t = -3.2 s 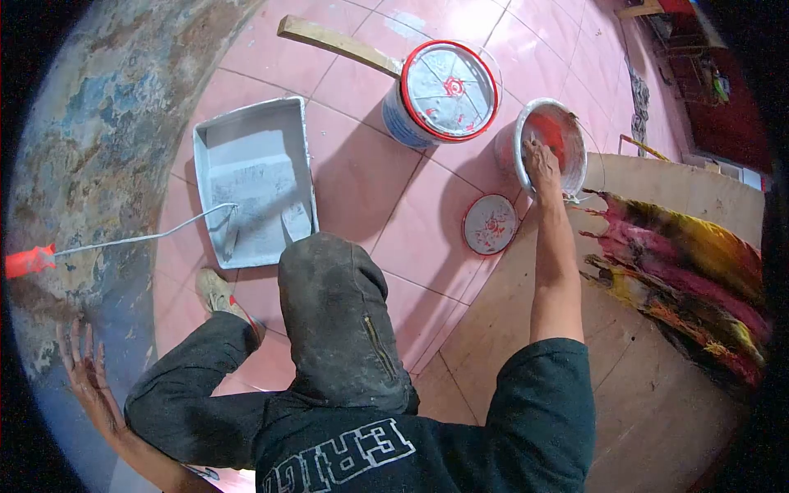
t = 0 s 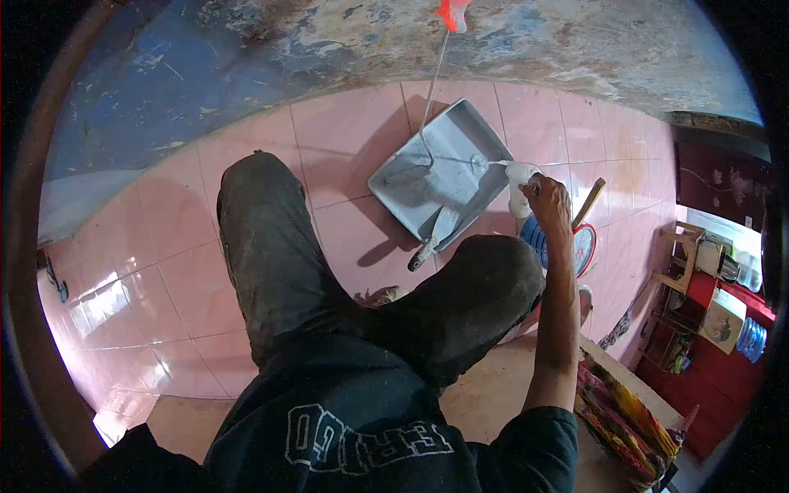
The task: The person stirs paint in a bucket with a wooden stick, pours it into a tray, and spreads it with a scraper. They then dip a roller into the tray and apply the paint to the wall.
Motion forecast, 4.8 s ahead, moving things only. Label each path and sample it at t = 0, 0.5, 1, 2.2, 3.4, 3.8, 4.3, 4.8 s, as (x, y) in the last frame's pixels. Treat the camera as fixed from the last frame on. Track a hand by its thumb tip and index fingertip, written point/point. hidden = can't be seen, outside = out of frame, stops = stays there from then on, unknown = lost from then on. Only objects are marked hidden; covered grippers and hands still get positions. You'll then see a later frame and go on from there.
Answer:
paint-covered scraper with dark handle: (435, 235) (435, 235) (435, 235) (435, 235) (435, 235) (435, 235) (475, 226) (520, 185)

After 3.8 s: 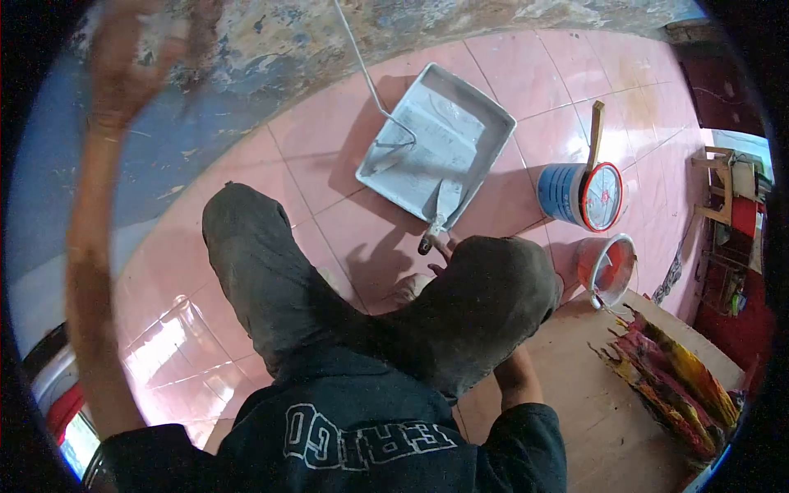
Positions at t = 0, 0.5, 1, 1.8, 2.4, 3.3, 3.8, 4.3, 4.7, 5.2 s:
paint-covered scraper with dark handle: (440, 214) (474, 192) (516, 136) (495, 129) (477, 117) (454, 85) (504, 109) (503, 121) (478, 101) (452, 86)
left hand: (170, 28)/outside (275, 102)/(278, 80) (154, 56)/(152, 30) (136, 52)/(146, 18) (137, 59)/(146, 21) (279, 121)/(292, 91) (375, 124)/(372, 115) (398, 135)/(384, 124) (386, 134)/(385, 126) (383, 128)/(383, 137)
right hand: (431, 251)/(431, 239) (479, 204)/(486, 195) (531, 136)/(533, 139) (517, 134)/(513, 135) (487, 108)/(486, 111) (445, 75)/(456, 73) (499, 99)/(509, 99) (498, 112)/(507, 118) (477, 93)/(483, 94) (449, 74)/(460, 79)

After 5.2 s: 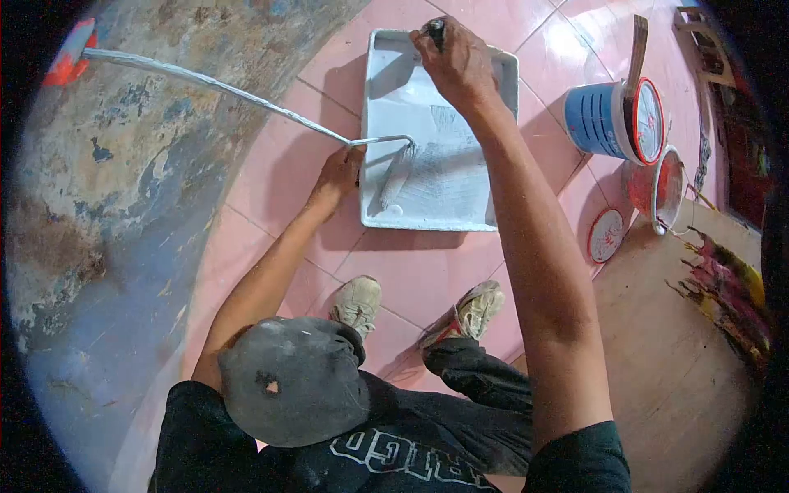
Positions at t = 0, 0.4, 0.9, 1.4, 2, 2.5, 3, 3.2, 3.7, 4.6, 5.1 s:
paint-covered scraper with dark handle: (425, 47) (425, 51) (513, 66) (516, 66) (535, 68) (556, 110) (539, 81) (535, 81) (512, 88) (459, 62) (475, 66)
left hand: (363, 146)/(366, 152) (363, 145)/(367, 159) (294, 190)/(284, 172) (296, 197)/(284, 173) (299, 205)/(288, 178) (372, 174)/(348, 148) (372, 188)/(368, 194) (374, 193)/(368, 206) (372, 192)/(364, 211) (372, 192)/(365, 213) (373, 194)/(371, 195)
right hand: (418, 34)/(436, 35) (423, 46)/(439, 46) (527, 58)/(533, 56) (534, 47)/(543, 53) (548, 67)/(556, 64) (584, 123)/(581, 118) (564, 76)/(566, 77) (559, 75)/(557, 76) (552, 84)/(540, 87) (456, 45)/(456, 49) (479, 60)/(481, 61)

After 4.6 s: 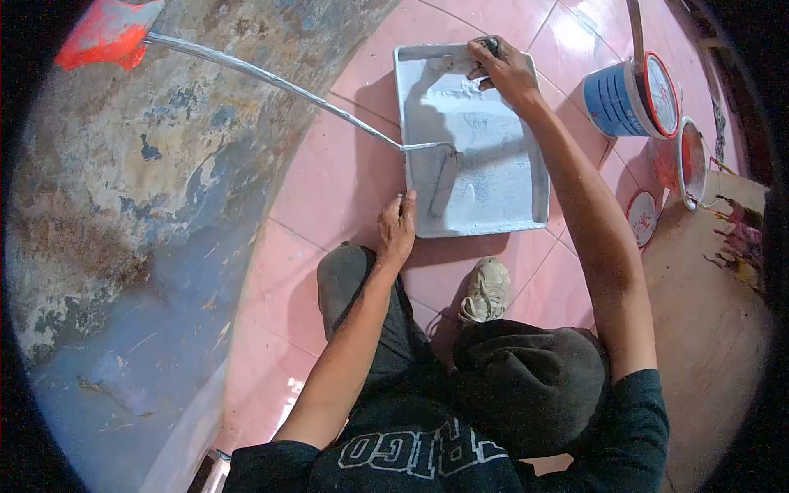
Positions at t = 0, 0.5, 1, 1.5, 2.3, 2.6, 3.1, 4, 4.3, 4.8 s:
grey paint tray: (471, 141) (473, 143) (476, 143) (476, 143) (476, 143) (476, 143) (476, 143) (477, 145) (476, 145) (479, 167)
paint roller with orange handle: (261, 76) (261, 76) (261, 76) (312, 91) (631, 314) (600, 244) (638, 220) (630, 214) (602, 246) (602, 246)
paint-covered scraper with dark handle: (477, 62) (492, 63) (513, 138) (507, 142) stops
left hand: (412, 192)/(407, 213) (414, 193)/(411, 196) (378, 186)/(374, 175) (360, 92)/(363, 77) (635, 330)/(647, 324) (607, 324)/(622, 318) (465, 307)/(471, 279) (403, 221)/(386, 204) (417, 209)/(405, 201) (431, 245)/(419, 239)
right hand: (472, 45)/(472, 49) (495, 55)/(497, 56) (530, 168)/(537, 164) (560, 197)/(570, 189) (649, 392)/(675, 377) (589, 333)/(591, 325) (616, 278)/(605, 281) (605, 267)/(624, 264) (518, 204)/(534, 179) (528, 175)/(536, 154)

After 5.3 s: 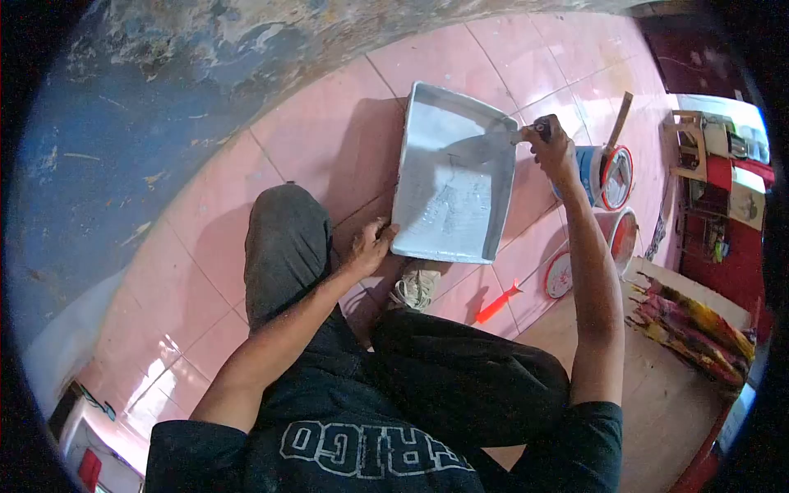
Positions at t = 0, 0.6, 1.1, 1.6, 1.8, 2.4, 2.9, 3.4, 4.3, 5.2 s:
paint-covered scraper with dark handle: (518, 136) (518, 131) (494, 119) (466, 105) (457, 100) (469, 106) (501, 124) (516, 136) (520, 134) (470, 106)
right hand: (533, 125)/(538, 127) (528, 122)/(538, 120) (500, 109)/(510, 108) (463, 94)/(476, 95) (451, 89)/(465, 89) (466, 95)/(481, 96) (505, 116)/(519, 114) (528, 127)/(540, 127) (529, 124)/(541, 123) (466, 95)/(478, 97)

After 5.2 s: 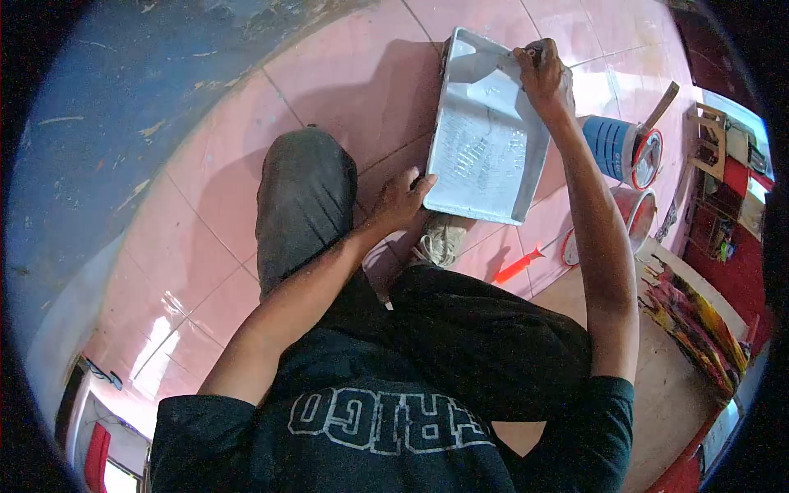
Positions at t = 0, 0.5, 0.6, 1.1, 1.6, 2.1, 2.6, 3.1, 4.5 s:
paint-covered scraper with dark handle: (518, 60) (500, 47) (510, 51) (564, 92) (555, 92) (532, 71) (503, 52) (542, 66) (539, 78)
right hand: (521, 49)/(532, 53) (502, 36)/(514, 40) (514, 40)/(524, 45) (586, 86)/(597, 89) (568, 87)/(578, 90) (537, 62)/(547, 69) (505, 40)/(516, 45) (549, 56)/(554, 61) (546, 71)/(547, 74)

